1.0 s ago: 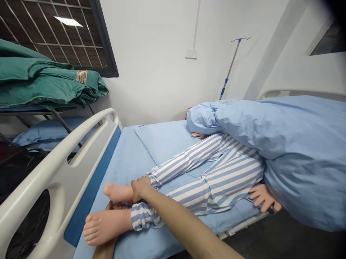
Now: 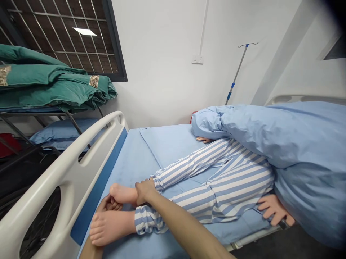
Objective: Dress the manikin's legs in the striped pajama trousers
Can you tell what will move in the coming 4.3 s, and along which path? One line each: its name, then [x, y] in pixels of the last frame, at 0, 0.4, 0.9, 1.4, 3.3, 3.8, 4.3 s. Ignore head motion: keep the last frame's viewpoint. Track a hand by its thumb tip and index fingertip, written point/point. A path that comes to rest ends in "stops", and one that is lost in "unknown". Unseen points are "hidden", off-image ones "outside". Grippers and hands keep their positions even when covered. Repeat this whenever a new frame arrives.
left hand: [94, 223]/[95, 218] [95, 223]/[98, 216] [94, 226]/[102, 215] [97, 226]/[106, 216] [100, 215]/[100, 224] [99, 219]/[97, 229] [96, 226]/[103, 226]
right hand: [136, 206]/[137, 189] [137, 205]/[137, 189] [135, 207]/[137, 189] [138, 208]/[137, 190] [116, 198]/[114, 201] unknown

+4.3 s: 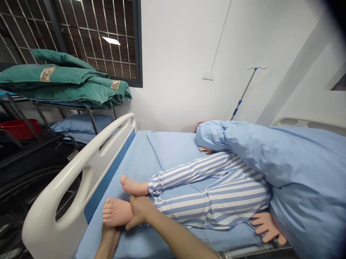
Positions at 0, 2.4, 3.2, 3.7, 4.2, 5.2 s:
manikin's right leg: [184, 174] [184, 174] [184, 174] [185, 172] [184, 162] [183, 173]
left hand: [109, 205]/[114, 206] [114, 206]/[110, 203] [160, 191]/[157, 186] [154, 186]/[155, 180] [154, 168]/[156, 161] [151, 190]/[149, 180]

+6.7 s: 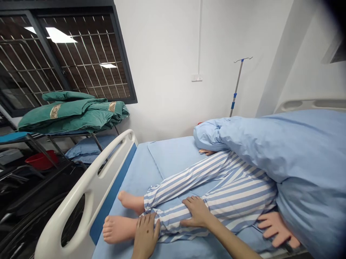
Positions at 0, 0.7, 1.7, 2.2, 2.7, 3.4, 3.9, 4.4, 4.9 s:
striped pajama trousers: [219, 193] [213, 187] [208, 186] [212, 185] [213, 187] [214, 184] [214, 186] [216, 187] [217, 186]
left hand: [156, 224]/[159, 219] [156, 219]/[156, 210] [150, 181]/[153, 184] [152, 182]/[154, 187] [156, 184]/[156, 189] [163, 167]/[165, 171] [165, 171]/[168, 176] [167, 174]/[168, 178] [169, 175]/[170, 180]
right hand: [182, 224]/[183, 205] [147, 185]/[152, 187] [151, 177]/[154, 183] [156, 171]/[160, 173] [163, 173]/[167, 175] [166, 167]/[169, 172] [166, 167]/[169, 173] [174, 164]/[179, 169] [175, 166]/[180, 171]

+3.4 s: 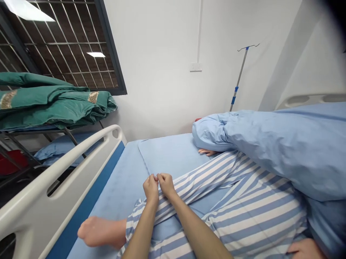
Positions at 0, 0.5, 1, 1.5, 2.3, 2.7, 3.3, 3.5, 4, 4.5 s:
left hand: [153, 176]/[156, 182] [157, 182]/[161, 188] [159, 185]/[160, 191] [161, 187]/[163, 193] [170, 178]/[173, 183] [170, 177]/[172, 185] [171, 178]/[172, 185] [173, 178]/[173, 185] [188, 168]/[188, 174] [188, 171]/[188, 176]
right hand: [158, 175]/[162, 183] [159, 176]/[163, 183] [169, 171]/[175, 177] [171, 174]/[177, 180] [172, 172]/[177, 180] [174, 165]/[180, 173] [189, 162]/[194, 169] [187, 165]/[193, 172] [188, 162]/[192, 170] [199, 157]/[203, 165]

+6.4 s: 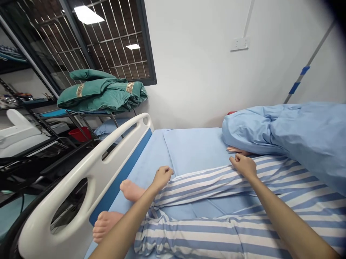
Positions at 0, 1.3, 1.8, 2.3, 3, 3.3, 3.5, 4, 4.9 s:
striped pajama trousers: [251, 203] [244, 208] [247, 208] [246, 207] [240, 210] [241, 209] [242, 207] [246, 206] [241, 205]
left hand: [171, 172]/[172, 176] [162, 183]/[164, 182] [162, 183]/[164, 182] [158, 170]/[158, 178] [163, 179]/[165, 180] [163, 178]/[165, 182] [164, 178]/[165, 182] [160, 172]/[160, 179] [172, 173]/[175, 173]
right hand: [232, 159]/[237, 163] [159, 173]/[161, 181] [161, 173]/[162, 182] [162, 171]/[161, 179] [166, 171]/[169, 179] [169, 166]/[173, 174] [166, 172]/[169, 180] [167, 170]/[170, 179] [172, 167]/[174, 175]

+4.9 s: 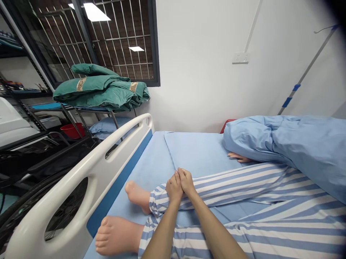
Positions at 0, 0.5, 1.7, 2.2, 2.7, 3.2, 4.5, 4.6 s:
striped pajama trousers: [251, 210] [254, 214] [259, 209] [257, 213] [255, 212] [256, 214] stops
left hand: [178, 175]/[179, 176] [177, 174]/[177, 175] [187, 167]/[192, 173] [186, 171]/[190, 178] [185, 170]/[189, 180] [186, 171]/[189, 180] [194, 167]/[196, 174] [196, 168]/[197, 175]
right hand: [179, 169]/[181, 177] [178, 170]/[180, 178] [190, 166]/[190, 173] [189, 167]/[192, 174] [194, 162]/[199, 171] [191, 169]/[196, 177] [198, 164]/[198, 173] [199, 164]/[201, 173]

